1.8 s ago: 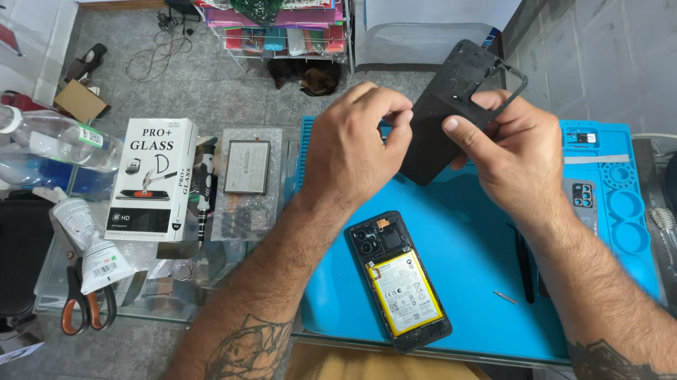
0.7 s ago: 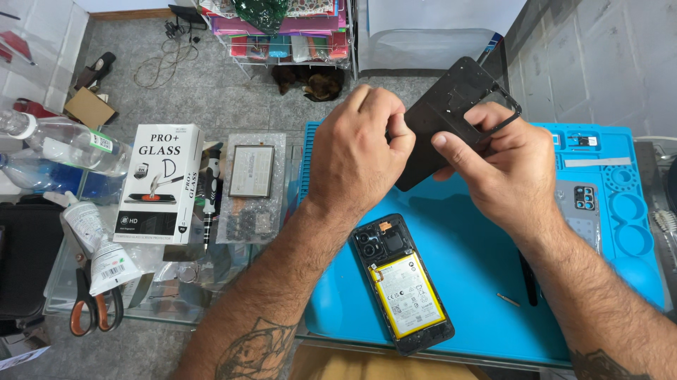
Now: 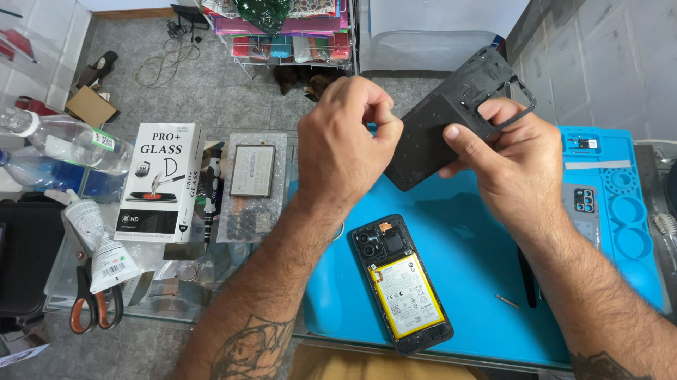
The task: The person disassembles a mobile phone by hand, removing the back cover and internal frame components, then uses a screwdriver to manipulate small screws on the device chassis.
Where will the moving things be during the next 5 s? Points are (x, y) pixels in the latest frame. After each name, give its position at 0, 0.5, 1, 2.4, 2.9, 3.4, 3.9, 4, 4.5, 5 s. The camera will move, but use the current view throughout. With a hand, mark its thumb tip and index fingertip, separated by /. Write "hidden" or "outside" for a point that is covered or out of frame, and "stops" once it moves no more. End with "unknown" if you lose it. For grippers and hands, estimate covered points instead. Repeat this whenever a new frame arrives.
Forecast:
black phone back cover: (453, 118) (454, 113) (455, 122) (421, 146) (418, 142) (443, 115) (426, 76) (377, 65) outside outside
left hand: (376, 113)/(376, 113) (349, 96)/(353, 102) (417, 113)/(412, 110) (382, 88)/(392, 98) (381, 82)/(389, 98) (414, 104)/(415, 117) (389, 108)/(386, 81) (336, 78)/(321, 36) outside/(148, 369) outside
right hand: (449, 130)/(462, 129) (477, 112)/(475, 121) (467, 120)/(467, 129) (456, 128)/(432, 144) (436, 147)/(440, 157) (460, 119)/(457, 134) (487, 97)/(468, 121) (477, 104)/(463, 132) (443, 143)/(462, 183) (404, 239)/(434, 228)

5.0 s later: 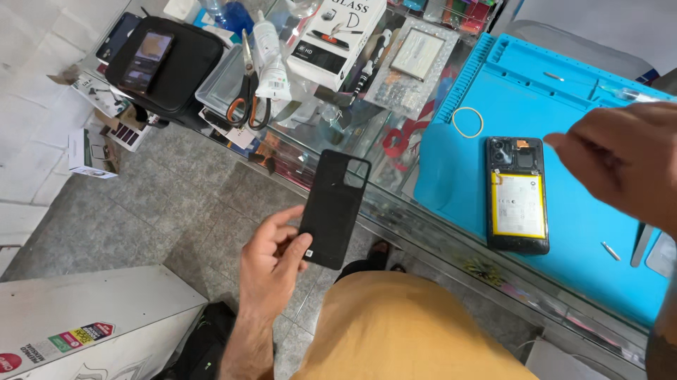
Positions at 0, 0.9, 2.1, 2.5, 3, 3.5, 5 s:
black phone back cover: (333, 209) (326, 128) (362, 169) (368, 158) (368, 149) stops
left hand: (304, 236)/(301, 210) (283, 154)/(279, 141) (340, 177)/(339, 153) (351, 172)/(349, 146) (402, 202)/(398, 199) (462, 210)/(523, 168) (479, 220)/(473, 203)
right hand: (547, 148)/(579, 152) (410, 156)/(408, 137) (557, 333)/(554, 337) outside outside (562, 370)/outside (630, 308)/(660, 307)

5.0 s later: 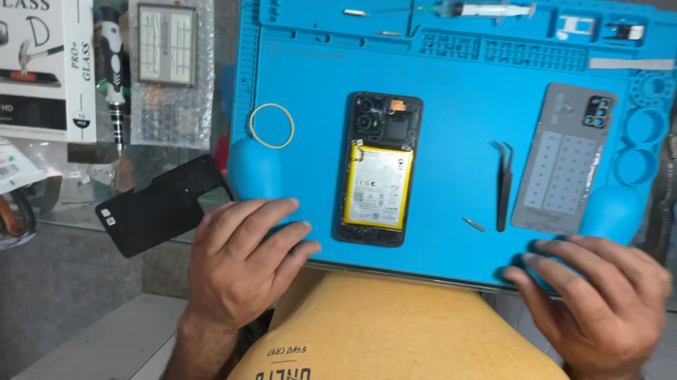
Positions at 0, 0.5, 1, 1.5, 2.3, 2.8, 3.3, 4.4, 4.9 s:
left hand: (320, 244)/(305, 228) (321, 278)/(283, 238) (324, 276)/(286, 246) (324, 279)/(292, 248) (323, 279)/(293, 244) (318, 233)/(301, 229) (316, 226)/(297, 223) (317, 235)/(301, 228) (319, 225)/(305, 224)
right hand: (503, 268)/(530, 259) (521, 305)/(537, 265) (518, 298)/(542, 274) (515, 306)/(539, 275) (518, 307)/(546, 274) (591, 274)/(595, 250) (497, 191)/(534, 180) (328, 148)/(343, 146) (638, 252)/(632, 244)

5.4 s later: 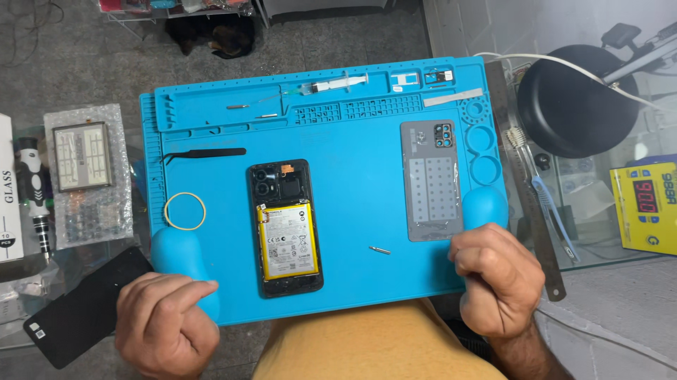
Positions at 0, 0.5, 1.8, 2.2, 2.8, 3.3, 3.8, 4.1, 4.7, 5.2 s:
flat silver-grey strip: (453, 97) (453, 97) (453, 97) (453, 97) (453, 97) (453, 97) (453, 100) (435, 99) (306, 140) (310, 140)
left hand: (167, 288)/(212, 283) (167, 287)/(220, 284) (186, 298)/(218, 289) (200, 303)/(225, 302) (239, 323)/(227, 331) (202, 292)/(227, 302) (205, 296)/(230, 302) (209, 300)/(229, 299) (199, 307)/(218, 302) (191, 306)/(208, 306)
right hand: (476, 261)/(462, 274) (453, 258)/(437, 271) (443, 249)/(420, 256) (443, 247)/(418, 249) (439, 242)/(415, 248) (449, 239)/(432, 229) (484, 97)/(472, 91) (457, 101)/(462, 97) (328, 150)/(339, 143) (406, 284)/(394, 263)

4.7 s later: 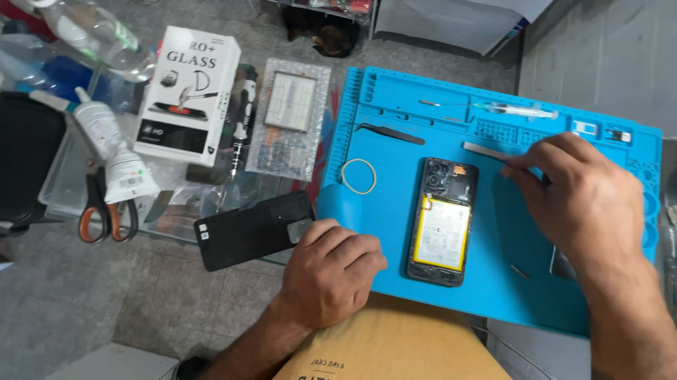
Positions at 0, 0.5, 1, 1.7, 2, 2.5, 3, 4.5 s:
black and white precision screwdriver: (244, 114) (244, 114) (244, 114) (243, 91) (336, 160) (514, 291) (507, 291) (505, 291)
left hand: (378, 260)/(382, 263) (373, 257)/(377, 263) (240, 143)/(221, 144) (242, 120)/(219, 117) (455, 303)/(455, 314) (474, 272)/(478, 274) (410, 97)/(411, 92) (416, 88)/(424, 91)
right hand: (506, 167)/(520, 165) (499, 316)/(489, 292) (503, 304)/(501, 287) (505, 322)/(508, 308) (478, 324)/(488, 293) (503, 306)/(495, 283) (512, 301)/(501, 282) (510, 303)/(500, 281)

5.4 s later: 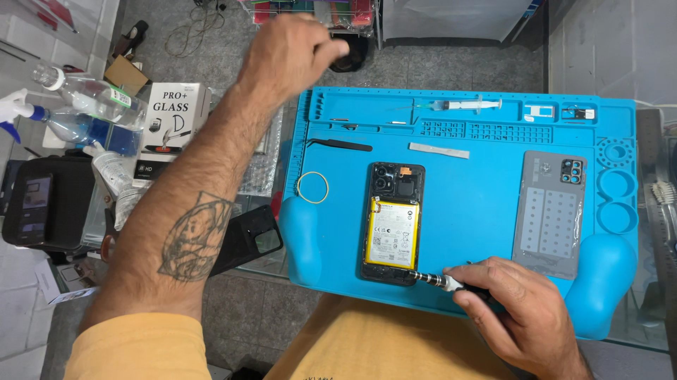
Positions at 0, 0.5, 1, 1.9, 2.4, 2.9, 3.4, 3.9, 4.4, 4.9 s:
black and white precision screwdriver: (453, 284) (451, 283) (450, 283) (461, 266) (459, 270) (459, 290) (459, 286) (467, 280) (489, 198) (538, 83)
small metal screwdriver bit: (354, 127) (354, 127) hidden hidden (394, 270) (425, 301) (423, 288) (430, 273) (423, 166) hidden
left hand: (348, 44)/(321, 60) (345, 111)/(344, 117) (356, 128)/(352, 126) (371, 219)/(386, 212) (407, 265)/(407, 244) (439, 304)/(434, 247) (448, 298)/(440, 257) (388, 281)/(388, 249) (399, 162)/(391, 174) (393, 131)/(365, 118)
right hand: (459, 296)/(451, 275) (458, 296)/(450, 275) (457, 296)/(449, 275) (458, 279)/(463, 255) (458, 284)/(463, 261) (470, 295)/(460, 274) (467, 296)/(460, 275) (477, 290)/(466, 270) (521, 221)/(520, 180) (582, 120)/(554, 89)

